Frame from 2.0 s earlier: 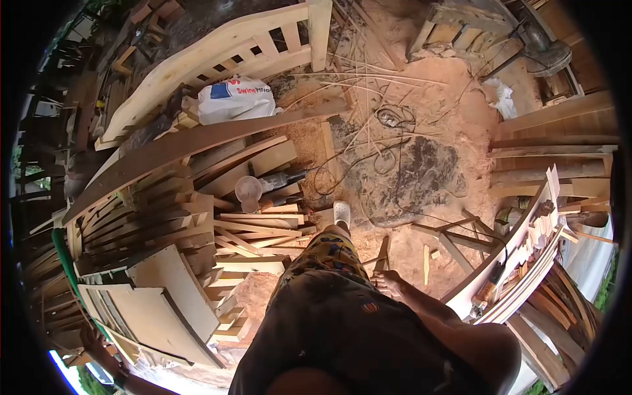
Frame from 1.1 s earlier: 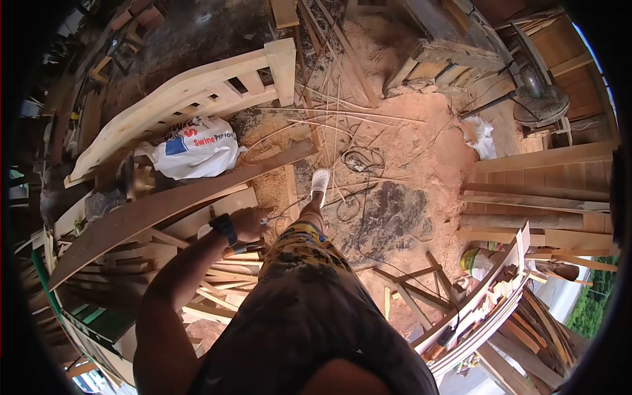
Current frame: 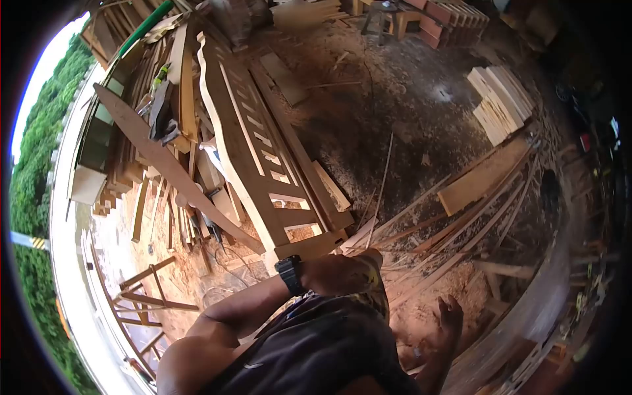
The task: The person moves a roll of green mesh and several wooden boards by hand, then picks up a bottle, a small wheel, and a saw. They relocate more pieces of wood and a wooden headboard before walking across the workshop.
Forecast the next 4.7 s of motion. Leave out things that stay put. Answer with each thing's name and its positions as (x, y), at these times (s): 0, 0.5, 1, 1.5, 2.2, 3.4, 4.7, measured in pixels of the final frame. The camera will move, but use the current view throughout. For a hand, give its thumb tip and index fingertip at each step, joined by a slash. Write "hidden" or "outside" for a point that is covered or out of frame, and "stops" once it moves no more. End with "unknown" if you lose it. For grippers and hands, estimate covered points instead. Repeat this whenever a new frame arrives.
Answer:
pale wooden batten: hidden hidden hidden hidden (234, 5) (223, 27) (216, 64)
left hand: (364, 289)/(368, 272) (382, 177)/(374, 172) (323, 45)/(315, 44) (314, 9)/(307, 15) (252, 13)/(247, 18) (235, 20)/(235, 25) (233, 41)/(232, 43)
right hand: (441, 300)/(443, 297) (424, 175)/(420, 171) (425, 140)/(425, 145) (377, 55)/(378, 58) (301, 6)/(301, 8) (246, 29)/(246, 32) (225, 68)/(221, 72)

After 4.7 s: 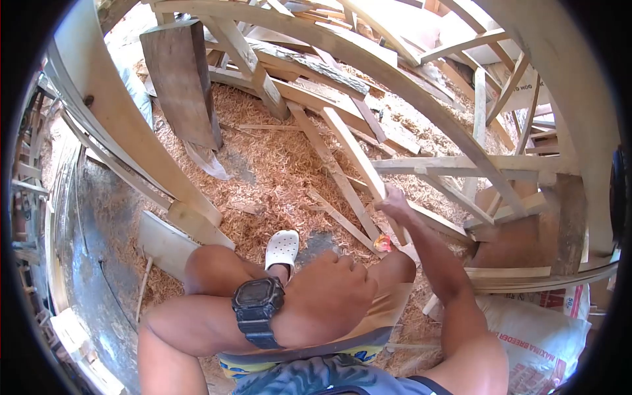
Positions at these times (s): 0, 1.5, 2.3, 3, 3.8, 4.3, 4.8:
pale wooden batten: (354, 153) (314, 99) (314, 99) hidden hidden hidden hidden
long wooden slat: (334, 168) (323, 150) (362, 173) (320, 105) hidden hidden hidden
thin wooden strip: (343, 219) (343, 219) (343, 219) (343, 219) (343, 219) (343, 219) (377, 214)
left hand: (356, 306)/(352, 292) (372, 308)/(362, 299) (367, 293)/(361, 286) (367, 296)/(359, 294) (347, 335)/(337, 325) (357, 347)/(369, 323) (376, 344)/(388, 314)
right hand: (376, 207)/(380, 191) (349, 200)/(361, 190) (413, 252)/(422, 238) (366, 156)/(375, 145) (344, 204)/(345, 202) (375, 252)/(379, 241) (396, 231)/(403, 222)

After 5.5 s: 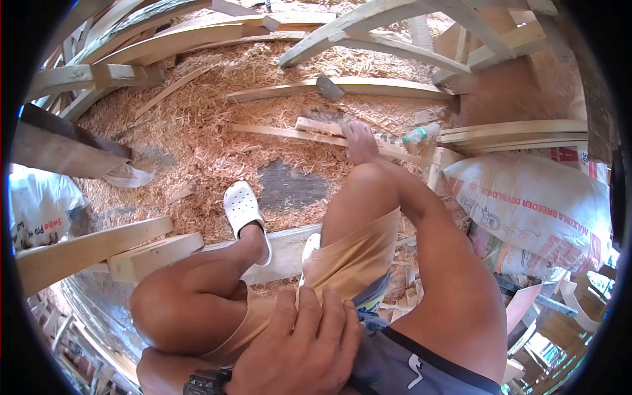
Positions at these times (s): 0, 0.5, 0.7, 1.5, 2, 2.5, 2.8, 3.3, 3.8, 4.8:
thin wooden strip: (311, 136) (266, 127) (225, 102) hidden hidden hidden hidden hidden hidden hidden
short flat wood offcut: (336, 129) (310, 121) (277, 92) hidden hidden hidden hidden hidden hidden hidden
left hand: (347, 353)/(344, 303) (340, 358)/(342, 322) (340, 360)/(339, 331) (308, 298)/(298, 291) (268, 222)/(266, 207) unknown
right hand: (346, 147)/(345, 132) (342, 142)/(339, 127) (326, 116)/(322, 95) (102, 49)/(95, 45) (224, 119)/(216, 109) unknown

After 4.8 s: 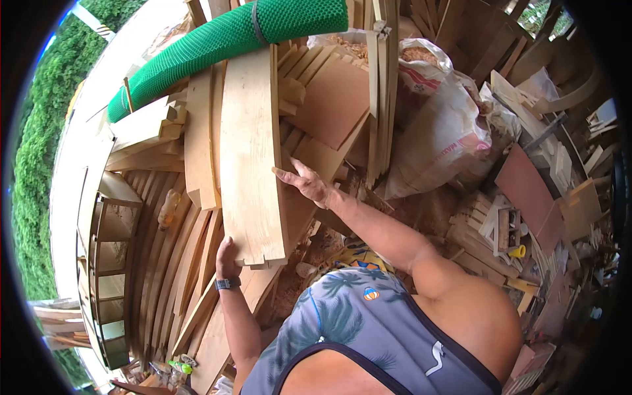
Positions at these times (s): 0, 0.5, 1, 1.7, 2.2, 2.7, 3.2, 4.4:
roll of green mesh: (222, 41) (222, 41) (222, 41) (195, 38) (185, 22) (184, 36) (216, 67) (326, 135)
stack of wide pale boards: (251, 148) (249, 149) (245, 148) (223, 150) stops
left hand: (225, 241)/(235, 232) (244, 239)/(250, 223) (237, 237)/(240, 227) (152, 73)/(189, 60) (149, 36)/(166, 33) (139, 56)/(152, 59) (172, 85)/(195, 78) (218, 93)/(244, 69)
right hand: (279, 173)/(290, 160) (271, 172)/(276, 161) outside outside outside outside (333, 27)/(311, 25) (493, 270)/(482, 252)

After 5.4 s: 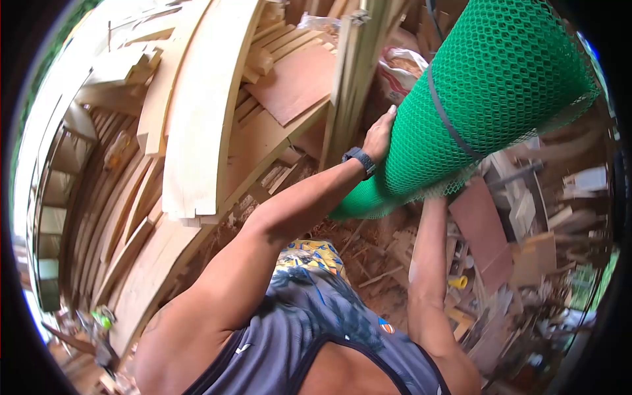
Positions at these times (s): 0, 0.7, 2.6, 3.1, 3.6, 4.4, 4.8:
roll of green mesh: (449, 114) hidden hidden (435, 125) (370, 119) (345, 121) (345, 121)

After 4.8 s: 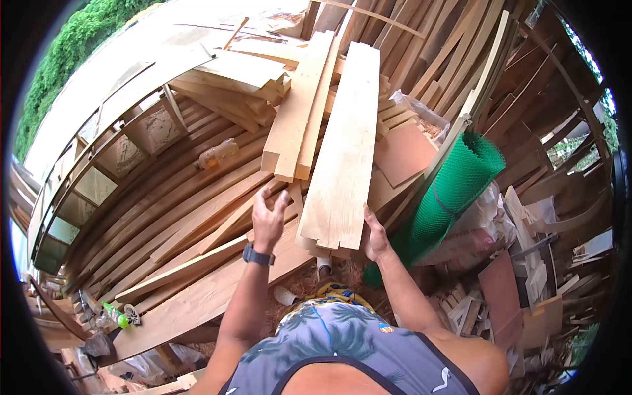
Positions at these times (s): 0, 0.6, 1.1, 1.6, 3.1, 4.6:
stack of wide pale boards: (346, 143) (348, 139) (364, 141) (368, 143) hidden (395, 240)
stack of narrow notched boards: (301, 107) (307, 101) (315, 104) (316, 115) (363, 144) (369, 137)
left hand: (283, 193)/(268, 187) (275, 141)/(276, 152) (296, 148)/(296, 158) (296, 164)/(299, 177) (345, 226)/(347, 209) (261, 85)/(259, 75)
right hand: (365, 211)/(357, 205) (355, 208)/(349, 205) (387, 202)/(378, 197) (395, 199)/(380, 197) (386, 103)/(377, 99) (400, 241)/(386, 236)

